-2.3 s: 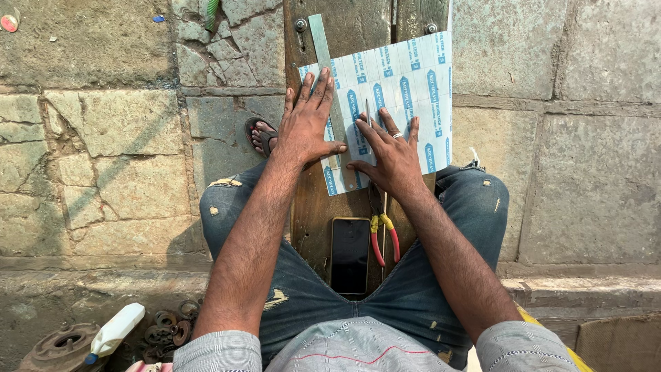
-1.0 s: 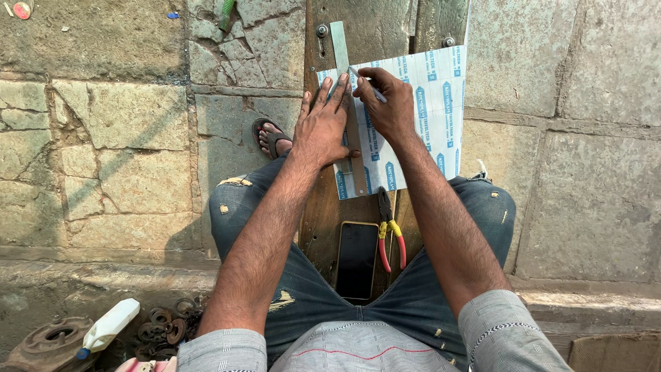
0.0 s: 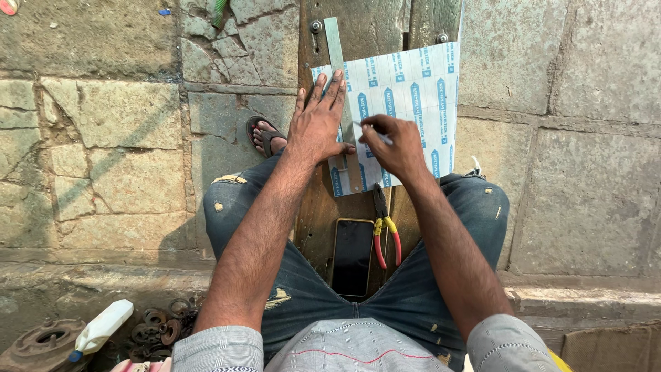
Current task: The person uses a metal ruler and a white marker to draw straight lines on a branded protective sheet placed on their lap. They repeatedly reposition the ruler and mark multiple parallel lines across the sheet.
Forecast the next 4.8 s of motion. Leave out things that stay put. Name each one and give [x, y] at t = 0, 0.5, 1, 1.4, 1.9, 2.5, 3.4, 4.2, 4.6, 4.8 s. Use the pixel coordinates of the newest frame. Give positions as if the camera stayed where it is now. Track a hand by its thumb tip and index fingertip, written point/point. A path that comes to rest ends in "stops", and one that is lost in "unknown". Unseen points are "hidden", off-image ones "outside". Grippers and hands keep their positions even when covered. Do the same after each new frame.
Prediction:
thin silver-white marker: [374, 134] [396, 106] [401, 106] [401, 106] [400, 105] [381, 125] [382, 125] [382, 125] [384, 121] [386, 118]
right hand: [367, 126]/[365, 125] [374, 130]/[388, 99] [379, 129]/[393, 98] [379, 128]/[392, 98] [379, 129]/[392, 100] [355, 165]/[371, 119] [355, 165]/[372, 119] [355, 166]/[371, 118] [361, 161]/[378, 118] [379, 109]/[375, 107]

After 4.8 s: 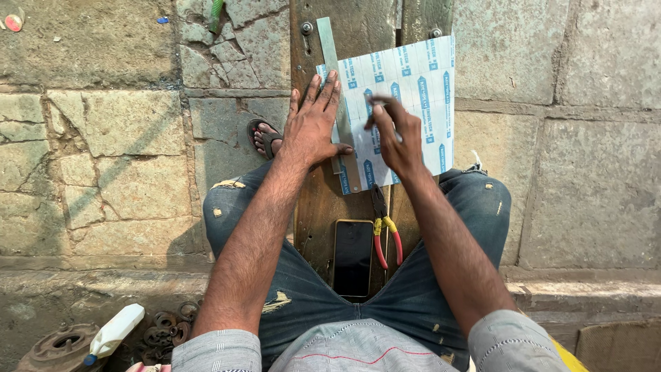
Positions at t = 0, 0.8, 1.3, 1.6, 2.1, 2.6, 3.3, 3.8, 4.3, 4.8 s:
thin silver-white marker: [383, 118] [361, 83] [373, 137] [367, 94] [397, 114] [400, 115] stops
white sheet with blue branding: [390, 113] [390, 113] [390, 113] [390, 113] [398, 114] [403, 113] stops
right hand: [375, 109]/[371, 107] [353, 77]/[352, 75] [365, 129]/[362, 128] [356, 85]/[355, 84] [374, 149]/[387, 108] [378, 148]/[389, 110] stops

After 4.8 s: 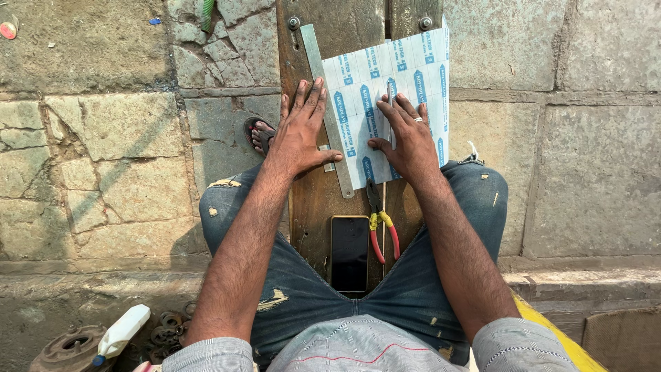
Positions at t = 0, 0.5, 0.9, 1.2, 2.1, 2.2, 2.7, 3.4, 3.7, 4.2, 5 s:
thin silver-white marker: [391, 112] [381, 116] [381, 116] [381, 116] [381, 116] [381, 116] [381, 116] [381, 116] [381, 116] [381, 116] [350, 80]
right hand: [370, 146]/[379, 106] [348, 159]/[380, 102] [345, 163]/[379, 102] stops

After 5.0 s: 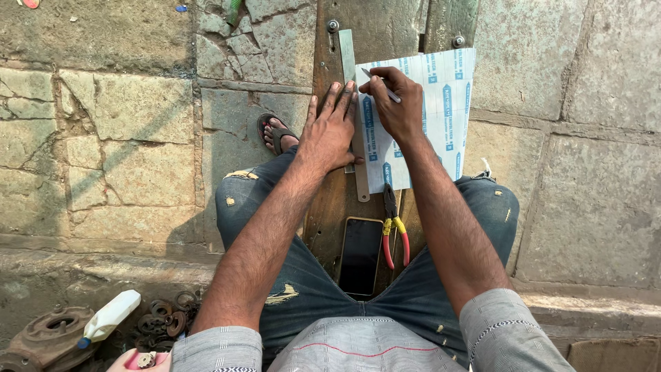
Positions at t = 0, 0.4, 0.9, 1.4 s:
thin silver-white marker: [381, 86] [375, 82] [381, 129] [379, 112]
right hand: [377, 78]/[374, 71] [368, 76]/[366, 69] [374, 124]/[372, 119] [370, 108]/[371, 101]

